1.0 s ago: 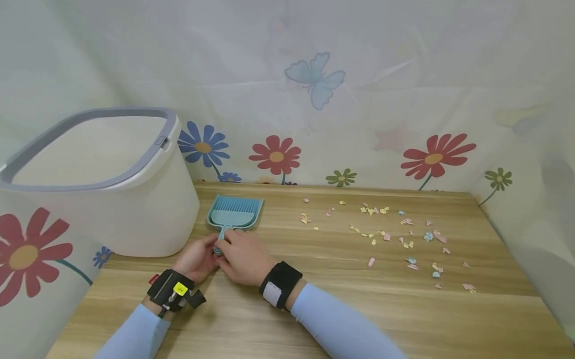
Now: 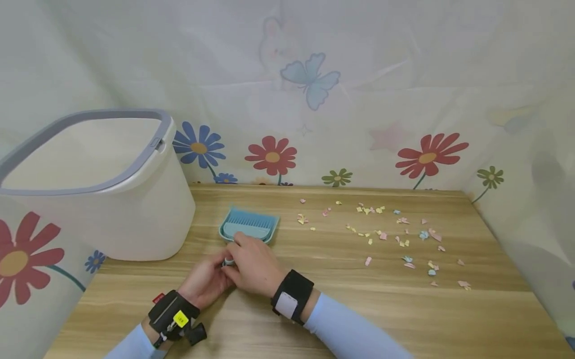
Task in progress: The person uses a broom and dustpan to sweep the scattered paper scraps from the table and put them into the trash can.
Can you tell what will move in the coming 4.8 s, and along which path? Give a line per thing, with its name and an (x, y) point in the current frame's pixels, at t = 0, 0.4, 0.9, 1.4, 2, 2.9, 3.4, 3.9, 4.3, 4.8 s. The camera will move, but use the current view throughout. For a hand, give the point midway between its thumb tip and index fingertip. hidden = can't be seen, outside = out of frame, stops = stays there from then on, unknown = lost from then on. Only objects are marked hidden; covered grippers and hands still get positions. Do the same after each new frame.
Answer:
light blue dustpan: (247, 230) (256, 242) (284, 269) (288, 274) (291, 268) (297, 262) (298, 262) (300, 262) (299, 263) (295, 261)
light blue hand brush: (248, 226) (267, 245) (355, 267) (369, 279) (397, 249) (360, 237) (360, 224) (357, 232) (336, 230) (341, 240)
bunch of pastel paper scraps: (362, 234) (362, 234) (362, 234) (362, 234) (362, 234) (358, 232) (355, 231) (342, 244) (342, 245) (344, 251)
left hand: (241, 248) (251, 263) (261, 284) (268, 287) (277, 277) (279, 270) (280, 267) (281, 269) (281, 271) (277, 265)
right hand: (234, 260) (280, 241) (368, 246) (374, 255) (405, 231) (366, 219) (364, 222) (362, 222) (344, 231) (357, 244)

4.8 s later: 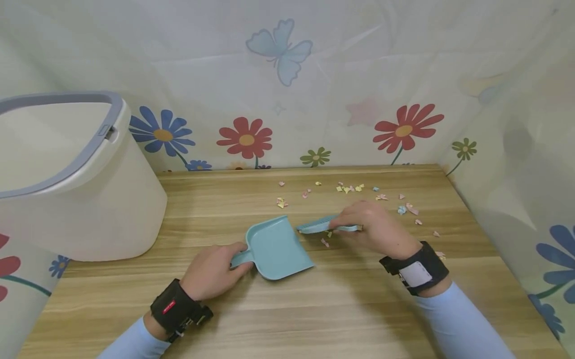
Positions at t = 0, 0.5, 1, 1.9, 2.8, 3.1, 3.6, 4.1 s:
light blue dustpan: (276, 249) (279, 250) (280, 251) (277, 251) (268, 249) (268, 252) (268, 255) (253, 250)
light blue hand brush: (321, 225) (350, 224) (312, 236) (343, 231) (343, 240) (353, 240) (319, 257) (342, 251)
bunch of pastel paper scraps: (324, 236) (323, 235) (305, 239) (269, 251) (260, 250) (260, 252) (260, 254) (244, 250)
left hand: (258, 255) (262, 258) (261, 263) (259, 256) (250, 253) (250, 257) (251, 259) (233, 254)
right hand: (337, 228) (353, 209) (311, 215) (357, 207) (358, 211) (362, 215) (327, 230) (360, 224)

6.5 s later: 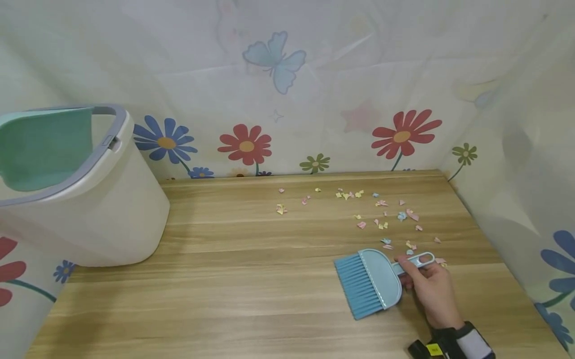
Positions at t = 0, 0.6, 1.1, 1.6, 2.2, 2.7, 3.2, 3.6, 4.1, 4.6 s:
light blue dustpan: hidden hidden (140, 169) (222, 232) (243, 258) (246, 256) (252, 254) (264, 251) (274, 249) (275, 248)
light blue hand brush: (374, 280) (372, 281) (364, 275) (336, 211) (285, 188) (291, 208) (309, 216) (329, 207) (318, 218) (313, 219)
bunch of pastel paper scraps: (286, 204) (286, 204) (286, 204) (286, 204) (286, 204) (290, 218) (294, 233) (294, 232) (296, 231) (269, 240)
right hand: (398, 254) (397, 255) (390, 249) (356, 205) (299, 190) (311, 213) (325, 215) (335, 190) (320, 205) (317, 196)

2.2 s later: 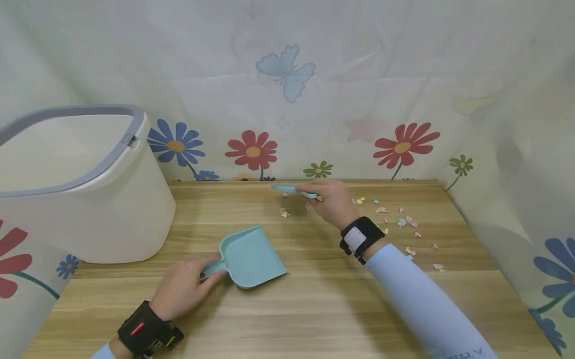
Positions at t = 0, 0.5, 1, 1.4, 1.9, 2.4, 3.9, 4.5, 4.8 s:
light blue dustpan: (250, 258) (252, 257) (259, 255) (270, 252) (280, 250) (281, 249) (275, 245) stops
light blue hand brush: (292, 190) (297, 211) (315, 217) (334, 209) (323, 220) (319, 220) (324, 228) (319, 240) (344, 244)
bunch of pastel paper scraps: (286, 210) (292, 222) (300, 235) (300, 234) (301, 233) (275, 241) (267, 245) (267, 244) (263, 242)
left hand: (232, 262) (235, 262) (242, 260) (255, 257) (265, 255) (265, 255) (259, 253) (259, 250) (255, 247)
right hand: (305, 193) (316, 215) (331, 217) (340, 193) (326, 207) (323, 198) (326, 203) (330, 212) (358, 216)

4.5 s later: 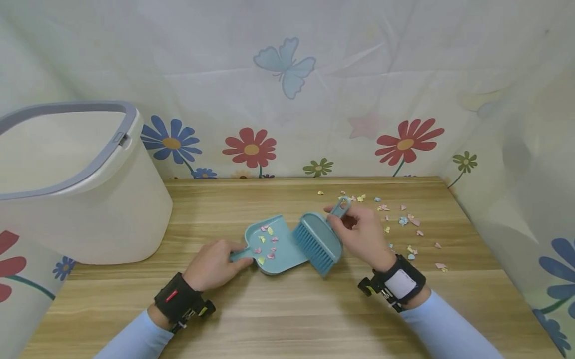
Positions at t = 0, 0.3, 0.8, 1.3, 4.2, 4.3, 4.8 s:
light blue dustpan: (273, 246) (270, 245) (250, 226) (213, 188) (113, 127) (140, 138) (237, 208)
light blue hand brush: (320, 241) (345, 246) (377, 269) (385, 274) (380, 275) stops
bunch of pastel paper scraps: (266, 244) (262, 242) (242, 224) (208, 189) hidden hidden hidden
left hand: (258, 251) (254, 248) (231, 234) (191, 207) (94, 167) (111, 175) (214, 226)
right hand: (331, 213) (360, 217) (398, 241) (410, 248) (405, 251) stops

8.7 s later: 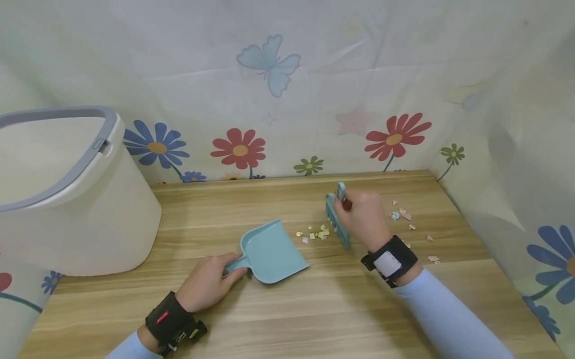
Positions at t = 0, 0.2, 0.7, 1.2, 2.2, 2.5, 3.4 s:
light blue hand brush: (337, 217) (319, 223) (309, 222) (304, 229) (299, 234) (303, 229) (303, 237)
bunch of pastel paper scraps: (314, 234) (310, 237) (292, 242) (292, 242) (272, 253) stops
right hand: (340, 202) (321, 211) (311, 204) (308, 218) (304, 213) (309, 205) (312, 210)

